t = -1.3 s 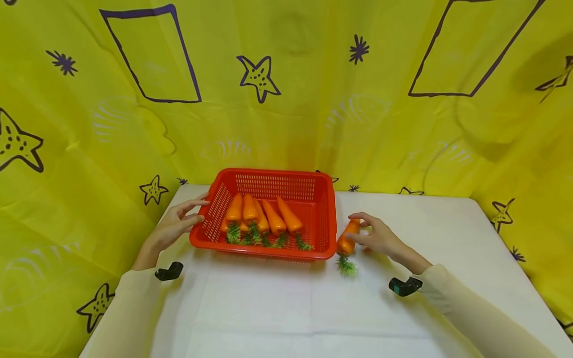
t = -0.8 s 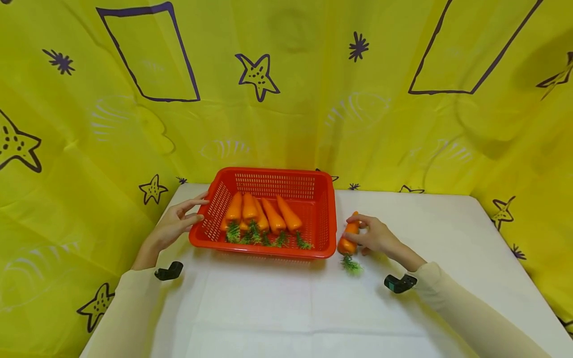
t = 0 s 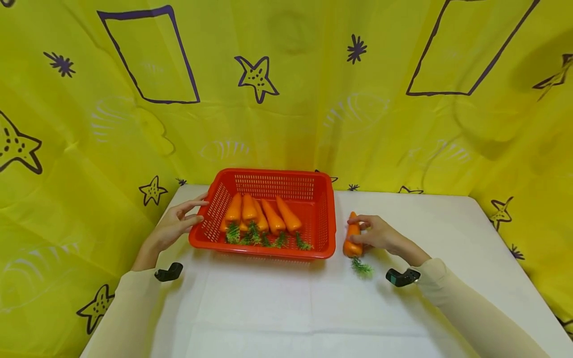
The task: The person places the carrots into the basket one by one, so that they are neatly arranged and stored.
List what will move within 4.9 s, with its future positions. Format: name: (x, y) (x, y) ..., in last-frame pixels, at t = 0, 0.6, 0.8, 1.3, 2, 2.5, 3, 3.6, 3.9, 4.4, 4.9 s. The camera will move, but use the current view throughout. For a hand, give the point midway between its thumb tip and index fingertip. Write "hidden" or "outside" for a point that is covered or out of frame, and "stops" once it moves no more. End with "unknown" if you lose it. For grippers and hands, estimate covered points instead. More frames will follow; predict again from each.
orange toy carrot with green leaves: (353, 238) (365, 230) (373, 226) (378, 203) (371, 204) (335, 196) (296, 194) (272, 204) (268, 208) (265, 211) hidden
right hand: (353, 233) (365, 227) (372, 222) (381, 199) (374, 198) (336, 189) (293, 187) (268, 196) (262, 201) (260, 205) unknown

